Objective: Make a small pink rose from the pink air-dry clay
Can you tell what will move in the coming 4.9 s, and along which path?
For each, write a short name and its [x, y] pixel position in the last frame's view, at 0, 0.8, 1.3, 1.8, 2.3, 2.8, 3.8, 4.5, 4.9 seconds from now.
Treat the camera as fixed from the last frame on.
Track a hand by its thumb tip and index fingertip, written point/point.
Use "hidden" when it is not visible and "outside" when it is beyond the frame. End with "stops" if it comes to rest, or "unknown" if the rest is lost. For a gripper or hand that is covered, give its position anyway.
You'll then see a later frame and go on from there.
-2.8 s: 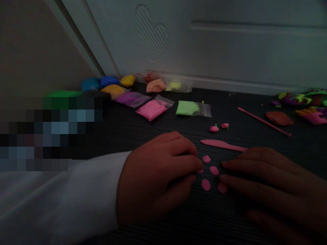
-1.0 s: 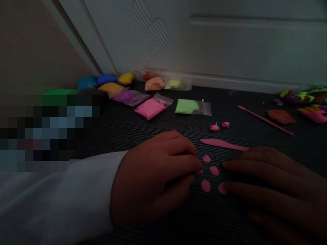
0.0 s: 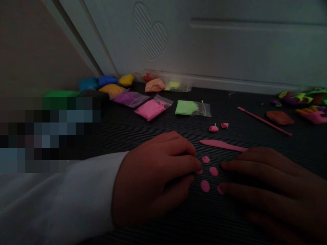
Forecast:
left hand: [190, 175]/[205, 173] [189, 175]/[204, 173] [190, 175]/[204, 173] [190, 175]/[204, 173] [188, 175]/[205, 175] [192, 179]/[210, 177] [195, 173]/[210, 169] [196, 179]/[198, 180] [194, 177]/[200, 182]
right hand: [250, 198]/[223, 188] [248, 199]/[223, 188] [250, 201]/[224, 190] [247, 198]/[221, 189] [246, 197]/[219, 191] [250, 202]/[220, 183] [251, 192]/[228, 173] [212, 156]/[206, 158] [217, 158]/[208, 157]

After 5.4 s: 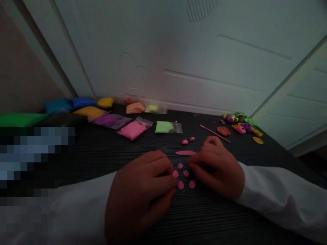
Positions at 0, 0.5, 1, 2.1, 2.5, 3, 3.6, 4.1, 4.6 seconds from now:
left hand: [172, 186]/[177, 193] [171, 198]/[180, 197] [173, 196]/[178, 198] [171, 192]/[180, 196] stops
right hand: [194, 168]/[189, 167] [198, 178]/[194, 178] [197, 182]/[194, 183] [198, 182]/[194, 184] [198, 184]/[195, 185] [198, 180]/[197, 184] [199, 184]/[199, 187] [200, 183]/[198, 185] [199, 184]/[198, 187]

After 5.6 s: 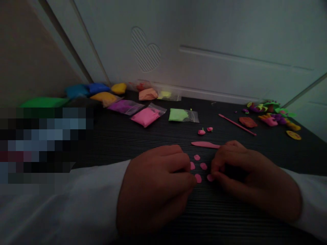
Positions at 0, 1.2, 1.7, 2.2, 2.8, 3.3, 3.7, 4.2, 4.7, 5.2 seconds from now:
flat pink clay petal: [210, 178] [205, 175] [204, 180] [202, 179] [204, 178] [208, 175] [207, 181] [202, 179] [203, 175] [204, 176]
left hand: [187, 186]/[191, 192] [197, 191]/[198, 185] [200, 184]/[202, 184] [198, 183]/[201, 183] [198, 181]/[201, 182] [193, 177]/[200, 177] [195, 179]/[200, 180] [197, 181]/[202, 181] [197, 179]/[202, 177] [200, 179]/[204, 177]
right hand: [216, 176]/[218, 180] [213, 173]/[211, 178] [213, 179]/[210, 185] [210, 181]/[208, 186] [213, 179]/[210, 182] [216, 176]/[216, 181] [217, 183]/[213, 186] [210, 182]/[205, 182] [212, 180]/[209, 182] [211, 179]/[209, 183]

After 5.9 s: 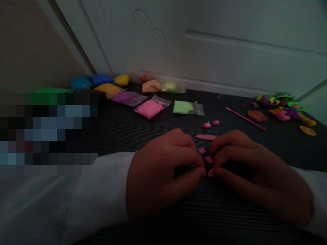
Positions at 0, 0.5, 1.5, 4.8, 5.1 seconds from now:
left hand: [200, 170]/[203, 174] [196, 172]/[195, 181] [199, 171]/[198, 179] [199, 176]/[207, 175] [199, 176]/[206, 175]

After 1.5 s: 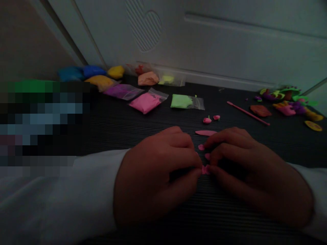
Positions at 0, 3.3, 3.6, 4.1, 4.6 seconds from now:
left hand: [200, 170]/[199, 178] [200, 176]/[208, 175] [199, 176]/[208, 175] [199, 176]/[208, 175] [193, 171]/[207, 172]

